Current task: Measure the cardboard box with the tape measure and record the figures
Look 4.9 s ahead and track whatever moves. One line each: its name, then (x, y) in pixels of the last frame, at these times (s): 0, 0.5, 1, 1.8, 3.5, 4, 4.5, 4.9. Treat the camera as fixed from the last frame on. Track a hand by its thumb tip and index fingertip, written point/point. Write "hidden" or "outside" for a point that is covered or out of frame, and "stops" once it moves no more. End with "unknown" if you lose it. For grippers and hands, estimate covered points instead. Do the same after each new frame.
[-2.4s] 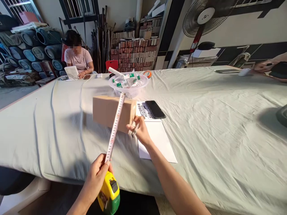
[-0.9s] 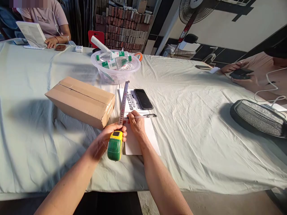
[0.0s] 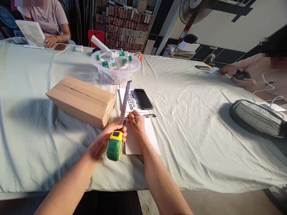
brown cardboard box: (81, 101) (81, 101) (81, 101) (81, 101) (81, 101) (80, 107) (77, 116) (79, 115)
yellow and green tape measure: (115, 145) (114, 146) (115, 146) (114, 146) (93, 199) outside outside outside
clear pen with black cap: (143, 116) (145, 116) (143, 116) (143, 116) (113, 134) (112, 126) (116, 127) (116, 125)
left hand: (125, 126)/(125, 127) (126, 126)/(125, 126) (126, 127)/(125, 126) (125, 127)/(125, 126) (114, 159)/(119, 161) (65, 181)/(75, 177) (63, 200)/(75, 193) (77, 194)/(84, 188)
right hand: (131, 113)/(132, 119) (132, 113)/(133, 119) (131, 114)/(132, 119) (132, 113)/(134, 119) (106, 127)/(116, 110) (103, 129)/(110, 116) (109, 130)/(113, 119) (107, 131)/(113, 119)

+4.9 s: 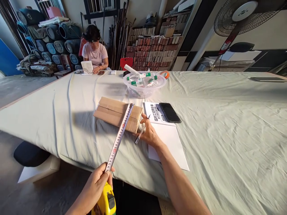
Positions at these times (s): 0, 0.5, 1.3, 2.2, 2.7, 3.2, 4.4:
brown cardboard box: (118, 115) (122, 115) (124, 122) (124, 114) (129, 106) (118, 110) (117, 110)
yellow and green tape measure: (105, 201) (86, 191) (68, 129) (103, 180) (120, 184) (119, 183) (138, 148)
clear pen with black cap: (142, 130) (148, 132) (153, 134) (152, 128) (158, 125) (137, 131) (169, 127)
left hand: (111, 170)/(115, 171) (100, 161)/(103, 164) (84, 124)/(86, 127) (114, 154)/(115, 158) (123, 155)/(126, 157) (124, 154)/(124, 155) (148, 134)/(147, 135)
right hand: (134, 134)/(140, 125) (139, 131)/(146, 123) (142, 133)/(144, 122) (144, 124)/(148, 125) (149, 120)/(150, 122) (130, 131)/(137, 124) (155, 123)/(156, 129)

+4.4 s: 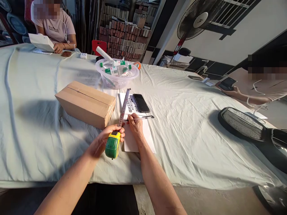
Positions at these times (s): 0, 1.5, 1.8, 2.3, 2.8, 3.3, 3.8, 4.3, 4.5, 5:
yellow and green tape measure: (113, 144) (113, 146) (113, 145) (113, 145) (113, 145) (113, 145) (113, 147) (106, 167) (89, 191) (57, 205)
clear pen with black cap: (141, 118) (142, 118) (141, 118) (141, 118) (141, 117) (141, 118) (145, 119) (132, 126) (117, 125) (113, 126)
left hand: (123, 128)/(122, 129) (124, 128)/(123, 129) (124, 129)/(123, 129) (124, 128)/(122, 129) (124, 129)/(122, 129) (124, 129)/(122, 129) (124, 130)/(123, 128) (120, 141)/(125, 140) (104, 155)/(109, 155) (70, 177)/(75, 173)
right hand: (129, 115)/(130, 121) (130, 115)/(131, 121) (130, 115)/(131, 121) (131, 115)/(132, 121) (131, 116)/(133, 121) (132, 116)/(133, 121) (133, 114)/(133, 120) (126, 115)/(127, 114) (105, 128)/(117, 110) (105, 131)/(111, 117)

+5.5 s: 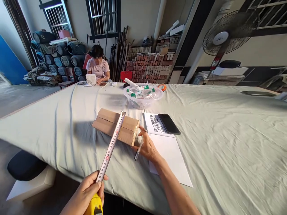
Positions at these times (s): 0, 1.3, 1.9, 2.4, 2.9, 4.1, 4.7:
brown cardboard box: (116, 127) (123, 131) (126, 132) (126, 127) (131, 118) (129, 119) (121, 116)
yellow and green tape measure: (95, 206) (63, 168) (73, 136) (80, 163) (112, 193) (114, 201) (136, 180)
clear pen with black cap: (140, 145) (156, 145) (157, 149) (155, 143) (161, 140) (155, 141) (180, 145)
left hand: (104, 180)/(108, 179) (86, 152)/(85, 157) (86, 133)/(91, 135) (97, 148)/(100, 151) (120, 163)/(124, 164) (120, 167)/(124, 169) (143, 159)/(145, 156)
right hand: (133, 146)/(138, 137) (146, 141)/(149, 135) (145, 142)/(147, 136) (145, 136)/(149, 136) (151, 132)/(152, 135) (146, 133)/(151, 135) (164, 130)/(160, 129)

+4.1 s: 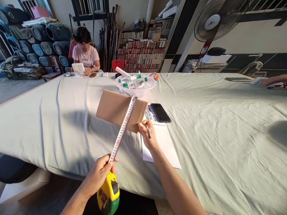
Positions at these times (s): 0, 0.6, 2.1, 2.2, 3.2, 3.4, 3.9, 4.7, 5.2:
brown cardboard box: (122, 111) (112, 109) stops
yellow and green tape measure: (109, 193) (130, 171) (132, 149) stops
clear pen with black cap: (148, 131) (171, 133) (165, 136) (165, 136) (165, 136) (166, 136) stops
left hand: (114, 160)/(118, 162) (136, 150)/(139, 146) (141, 135)/(140, 134) stops
right hand: (139, 124)/(144, 125) (157, 119)/(152, 119) (149, 130)/(150, 133) (149, 130)/(150, 133) (150, 131)/(150, 134) (150, 131)/(150, 134) (151, 131)/(150, 134) stops

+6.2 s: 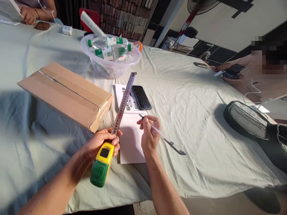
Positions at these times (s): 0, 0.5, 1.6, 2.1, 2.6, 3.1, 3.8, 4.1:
brown cardboard box: (66, 96) (66, 96) (73, 103) (68, 103) (68, 125) (71, 122) (76, 133) (81, 135)
yellow and green tape measure: (102, 164) (99, 171) hidden hidden outside outside hidden hidden
clear pen with black cap: (161, 134) (163, 131) (104, 130) (97, 131) (109, 149) (111, 146) (127, 157) (127, 158)
left hand: (117, 137)/(121, 135) (117, 145)/(120, 143) unknown
right hand: (146, 118)/(145, 119) (153, 117)/(146, 118) (88, 135)/(107, 112) (84, 136)/(98, 121) (100, 151)/(107, 140) (100, 154)/(108, 138) (112, 163)/(119, 140) (110, 167)/(110, 138)

